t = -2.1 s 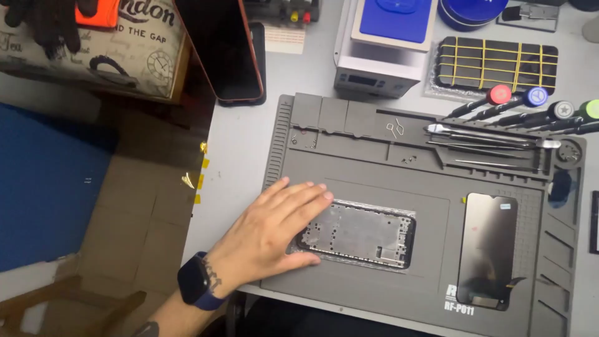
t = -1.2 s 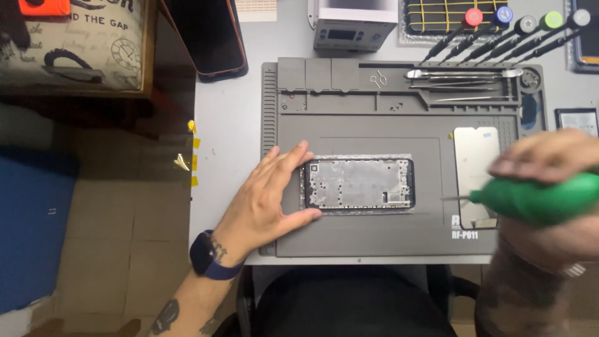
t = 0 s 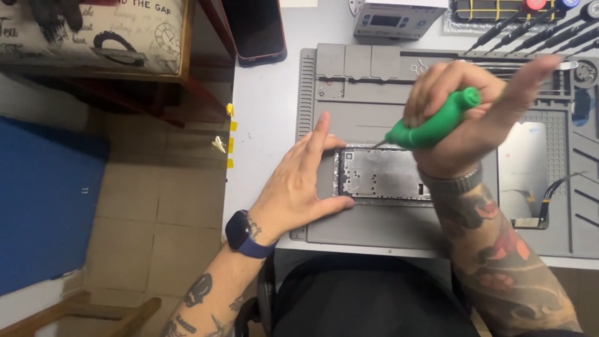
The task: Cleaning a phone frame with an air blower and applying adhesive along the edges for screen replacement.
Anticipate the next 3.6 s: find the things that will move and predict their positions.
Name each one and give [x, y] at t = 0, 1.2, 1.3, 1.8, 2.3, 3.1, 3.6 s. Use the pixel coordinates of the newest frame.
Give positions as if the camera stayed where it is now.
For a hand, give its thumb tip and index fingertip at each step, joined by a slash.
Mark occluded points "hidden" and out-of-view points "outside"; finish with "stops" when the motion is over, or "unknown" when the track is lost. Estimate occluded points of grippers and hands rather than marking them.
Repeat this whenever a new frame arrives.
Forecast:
green air blower: [432, 125] [448, 178] [429, 162] [492, 136] [567, 214] [412, 160] [513, 133]
right hand: [551, 78]/[431, 113] [580, 144]/[446, 172] [551, 130]/[427, 151] outside/[494, 118] outside/[574, 204] [525, 118]/[401, 149] outside/[518, 118]

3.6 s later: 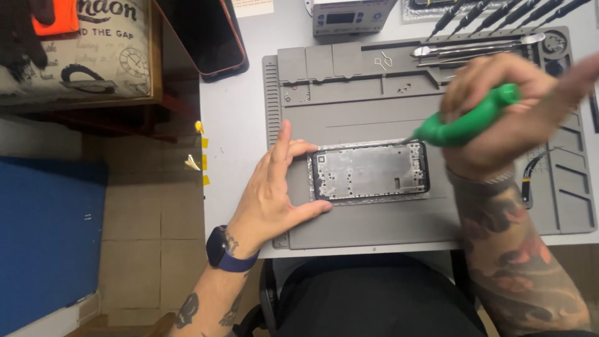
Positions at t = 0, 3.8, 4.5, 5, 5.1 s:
left hand: [331, 205]/[283, 123] [336, 206]/[307, 130] [334, 211]/[306, 137] [338, 206]/[317, 142] [339, 205]/[318, 139]
right hand: [589, 86]/[472, 105] [564, 0]/outside [374, 132]/[371, 99] [526, 171]/[558, 131] [501, 198]/[559, 140]

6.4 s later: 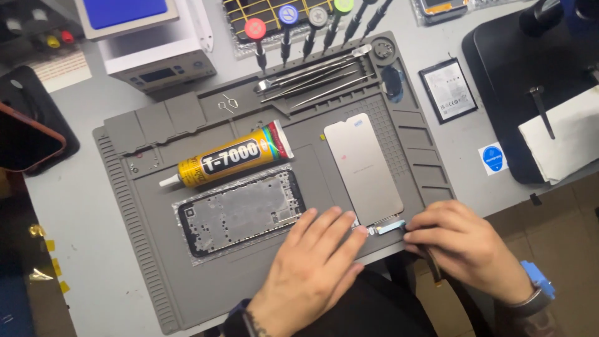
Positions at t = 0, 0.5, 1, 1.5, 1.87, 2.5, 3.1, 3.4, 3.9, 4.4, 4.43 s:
left hand: [363, 261]/[364, 232] [386, 262]/[378, 235] [384, 262]/[378, 235] [383, 264]/[376, 234] [381, 264]/[377, 235] [381, 264]/[377, 235] [381, 265]/[377, 234] [381, 264]/[377, 235] [381, 264]/[377, 235] [395, 271]/[380, 206] [396, 269]/[378, 202]
right hand: [413, 248]/[406, 238] [434, 241]/[424, 235] [408, 231]/[413, 232] [406, 230]/[412, 233] [405, 228]/[410, 231] [407, 225]/[415, 235] [408, 230]/[414, 235] [406, 227]/[408, 229] [406, 230]/[410, 233] stops

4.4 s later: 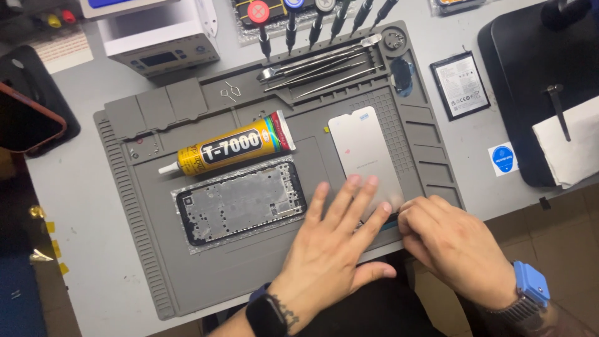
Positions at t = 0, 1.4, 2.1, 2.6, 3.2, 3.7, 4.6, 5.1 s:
blue adhesive backing strip: [388, 225] [388, 225] [388, 225] [388, 225] [388, 225] [387, 228] [421, 186] hidden
left hand: [394, 268]/[379, 199] [382, 256]/[378, 213] [383, 258]/[378, 211] [381, 257]/[380, 221] [381, 258]/[380, 219] [381, 258]/[379, 211] [384, 240]/[379, 201] [380, 239]/[374, 200]
right hand: [404, 231]/[411, 234] [405, 227]/[407, 231] [409, 230]/[416, 236] [408, 227]/[417, 229] [406, 222]/[414, 229] [405, 230]/[411, 234] [418, 224]/[418, 204] [393, 217]/[398, 205]

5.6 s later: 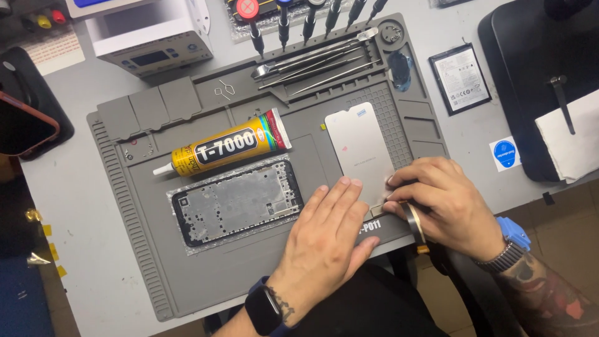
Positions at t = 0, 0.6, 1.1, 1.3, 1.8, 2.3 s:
replacement phone screen: [361, 160] [360, 160] [361, 160] [362, 160] [362, 160] [362, 148]
left hand: [378, 237]/[366, 206] [388, 256]/[371, 218] [390, 263]/[377, 212] [391, 259]/[378, 211] [391, 256]/[372, 210] [381, 275]/[373, 229]
right hand: [386, 209]/[394, 198] [384, 207]/[392, 199] [384, 201]/[413, 162] [399, 227]/[410, 194] [404, 222]/[413, 190] [418, 207]/[416, 181]

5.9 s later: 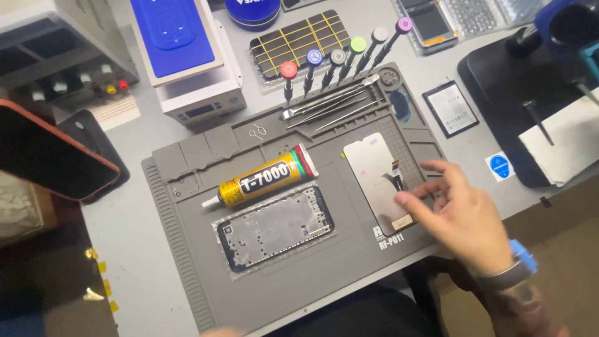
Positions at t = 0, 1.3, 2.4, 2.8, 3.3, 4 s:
replacement phone screen: [382, 184] [382, 194] [316, 210] [246, 248] [266, 264] [236, 246]
clear protective film with barcode sticker: hidden hidden hidden [252, 241] [270, 260] [213, 236]
left hand: [281, 332]/[289, 314] [361, 246]/[343, 199] [169, 228]/[196, 213] [276, 248]/[264, 207] [205, 257]/[301, 212] [177, 232]/[242, 193]
right hand: [398, 199]/[421, 167] [394, 202]/[397, 210] [357, 213]/[343, 205] [312, 267]/[298, 252] [313, 191]/[299, 170] [226, 249]/[230, 244]

